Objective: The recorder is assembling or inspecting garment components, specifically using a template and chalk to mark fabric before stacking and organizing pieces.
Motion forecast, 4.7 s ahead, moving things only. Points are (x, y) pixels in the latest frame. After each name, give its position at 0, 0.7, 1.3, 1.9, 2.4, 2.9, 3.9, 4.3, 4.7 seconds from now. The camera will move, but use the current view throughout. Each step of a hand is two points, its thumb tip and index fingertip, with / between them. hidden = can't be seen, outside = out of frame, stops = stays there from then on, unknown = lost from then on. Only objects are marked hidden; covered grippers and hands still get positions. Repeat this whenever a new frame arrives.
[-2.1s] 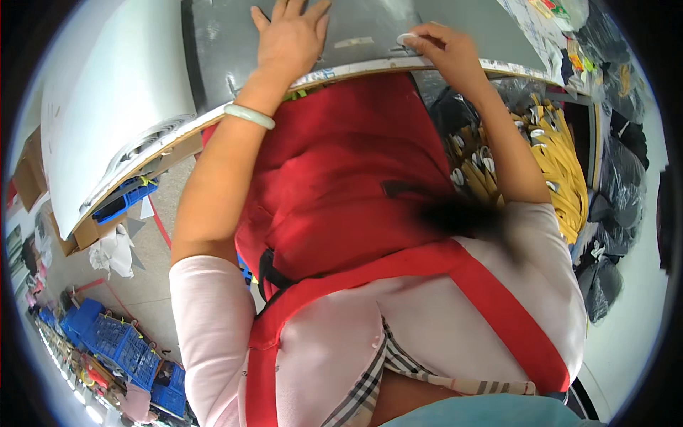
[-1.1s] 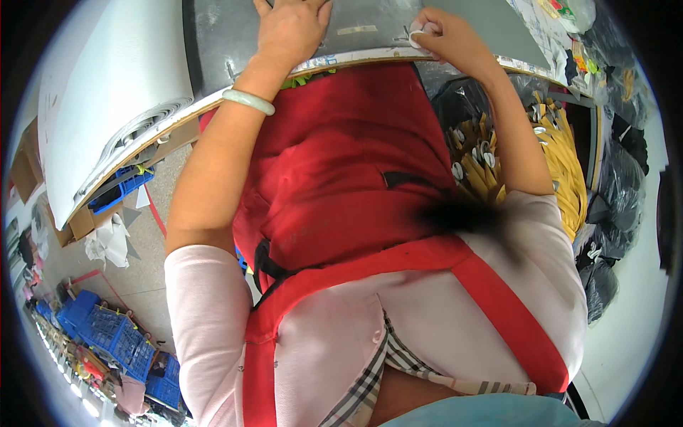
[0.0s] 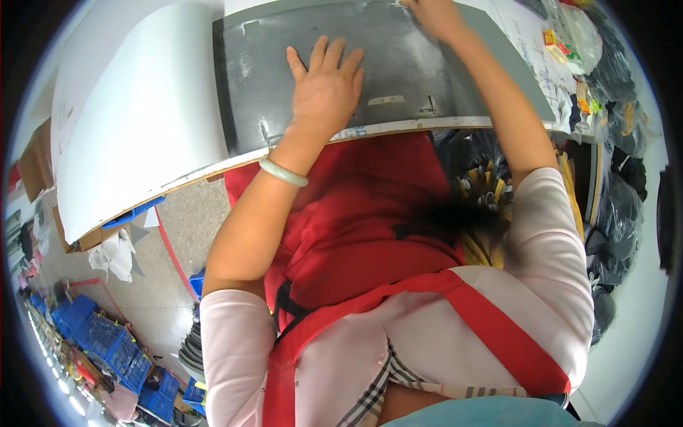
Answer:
white tailor's chalk: (403, 3) outside (251, 19) (264, 24) (268, 118) (278, 119) (446, 13) hidden hidden
grey slotted marking template: (336, 66) (336, 66) (336, 66) (336, 66) (336, 66) (336, 66) (336, 66) (363, 64) (358, 66)
grey fabric panel with white backing: (464, 85) (464, 85) (464, 85) (464, 85) (464, 85) (464, 85) (464, 85) (464, 85) (399, 99)
left hand: (359, 72)/(359, 51) (362, 71)/(362, 50) (370, 71)/(365, 46) (373, 70)/(365, 47) (371, 78)/(359, 49) (377, 77)/(367, 41) (360, 67)/(356, 45) (409, 160)/(422, 140) (345, 121)/(346, 108)
right hand: outside outside (250, 20)/(260, 13) (262, 23)/(270, 23) (270, 124)/(263, 93) (285, 120)/(285, 100) (449, 12)/(448, 14) (471, 23)/(456, 17) (496, 16)/(478, 2)

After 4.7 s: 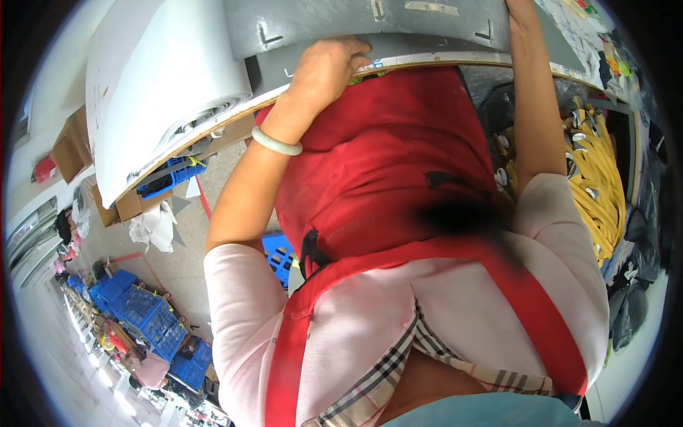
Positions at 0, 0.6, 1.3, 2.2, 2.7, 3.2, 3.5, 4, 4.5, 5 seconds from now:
white tailor's chalk: hidden hidden hidden hidden (542, 15) (550, 27) (546, 21) outside hidden hidden
grey slotted marking template: (368, 9) (364, 19) (363, 24) outside outside outside outside (372, 1) (362, 23) (362, 30)
grey fabric panel with white backing: (422, 45) (410, 49) (408, 49) (434, 42) (380, 44) outside (151, 77) (190, 68) (177, 68) (177, 68)
left hand: (366, 61)/(365, 50) (364, 55)/(363, 48) (366, 56)/(364, 49) (392, 53)/(410, 31) (513, 23)/(513, 16) (160, 12)/(158, 14) (97, 149)/(104, 158) (119, 127)/(106, 135) (314, 72)/(305, 56) (310, 75)/(301, 68)
right hand: outside outside outside outside (543, 16)/(525, 2) (548, 28)/(525, 16) (544, 23)/(523, 14) outside outside outside

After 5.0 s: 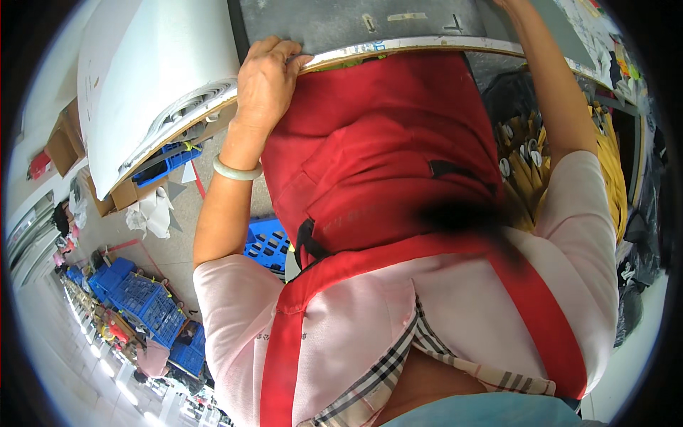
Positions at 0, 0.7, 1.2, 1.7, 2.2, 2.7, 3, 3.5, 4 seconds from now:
white tailor's chalk: hidden hidden hidden hidden hidden (450, 27) (460, 23) (459, 1) outside
grey slotted marking template: (363, 11) (354, 7) outside stops
left hand: (306, 58)/(296, 50) (301, 60)/(292, 53) (301, 60)/(291, 55) (338, 35)/(337, 28) (370, 1)/outside outside outside outside (371, 5)/outside
right hand: outside outside outside outside outside (452, 27)/(455, 23) (460, 27)/(462, 21) (455, 4)/(455, 1) outside

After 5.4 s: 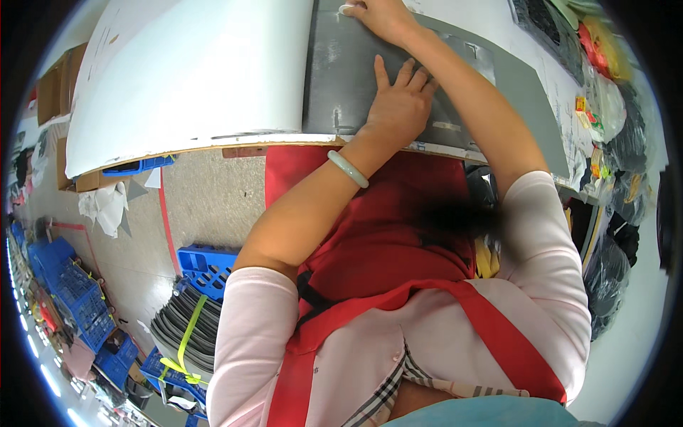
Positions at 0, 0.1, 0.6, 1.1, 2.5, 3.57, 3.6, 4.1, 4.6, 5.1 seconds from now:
white tailor's chalk: (346, 10) (342, 11) (347, 13) (341, 89) (468, 59) (498, 69) (497, 68) (495, 69) (523, 90) (550, 106)
grey slotted marking template: (406, 79) (406, 79) (406, 79) (406, 79) (406, 79) (436, 46) (434, 47) (431, 57) (434, 69) (482, 46)
grey fabric panel with white backing: (514, 91) (514, 91) (514, 91) (514, 91) (514, 91) (542, 128) (540, 127) (540, 130) (545, 140) (397, 94)
left hand: (423, 99)/(432, 77) (424, 99)/(432, 77) (430, 99)/(434, 78) (421, 102)/(428, 79) (435, 96)/(437, 76) (410, 137)/(413, 118) (408, 137)/(409, 118) (407, 134)/(425, 122) (474, 103)/(485, 84) (445, 31)/(454, 14)
right hand: (345, 8)/(352, 7) (342, 9)/(349, 7) (345, 7)/(348, 7) (337, 78)/(346, 83) (471, 58)/(474, 54) (502, 65)/(489, 59) (502, 66)/(489, 60) (500, 67)/(488, 62) (530, 89)/(517, 77) (554, 107)/(529, 82)

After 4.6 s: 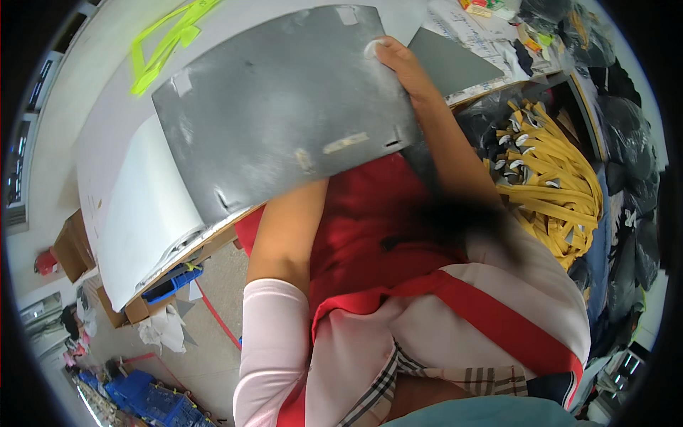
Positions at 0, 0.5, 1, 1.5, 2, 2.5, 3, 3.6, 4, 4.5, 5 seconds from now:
white tailor's chalk: (372, 49) (417, 36) (413, 49) (411, 42) (388, 67) (425, 63) (402, 56) hidden hidden hidden hidden
grey slotted marking template: (283, 107) (317, 48) (316, 88) (315, 74) (305, 95) (335, 79) (329, 87) (290, 111) (297, 131) (297, 137) (298, 138)
grey fabric panel with white backing: (448, 66) (295, 135) (447, 60) (418, 43) (386, 28) (192, 136) (153, 191) (158, 184) stops
left hand: (354, 94)/(353, 71) (274, 71)/(270, 53) (354, 92)/(351, 84) (319, 70)/(315, 65) (311, 60)/(313, 55) (80, 160)/(86, 154) (128, 266)/(126, 292) (265, 161)/(254, 152) (274, 185)/(262, 174) (271, 185)/(264, 179) (271, 186)/(267, 181)
right hand: (373, 45)/(362, 43) (416, 33)/(387, 34) (409, 52)/(391, 51) (407, 46)/(386, 47) (385, 65)/(378, 65) (422, 66)/(409, 64) (403, 57)/(398, 54) (351, 52)/(358, 55) (347, 53)/(355, 56) stops

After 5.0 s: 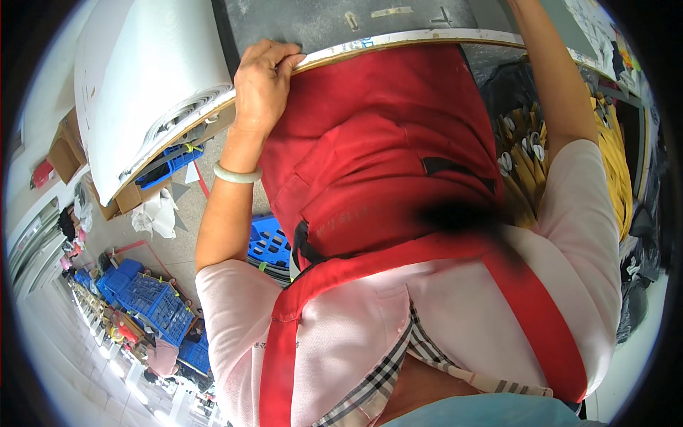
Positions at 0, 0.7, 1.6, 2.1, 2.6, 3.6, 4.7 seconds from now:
white tailor's chalk: hidden hidden outside (454, 15) (456, 11) outside outside
grey slotted marking template: (347, 11) (335, 1) outside stops
left hand: (299, 57)/(295, 50) (292, 61)/(289, 53) outside outside outside (363, 1)/outside (365, 3)/outside
right hand: outside outside outside (458, 14)/(460, 9) (455, 14)/(459, 10) outside outside

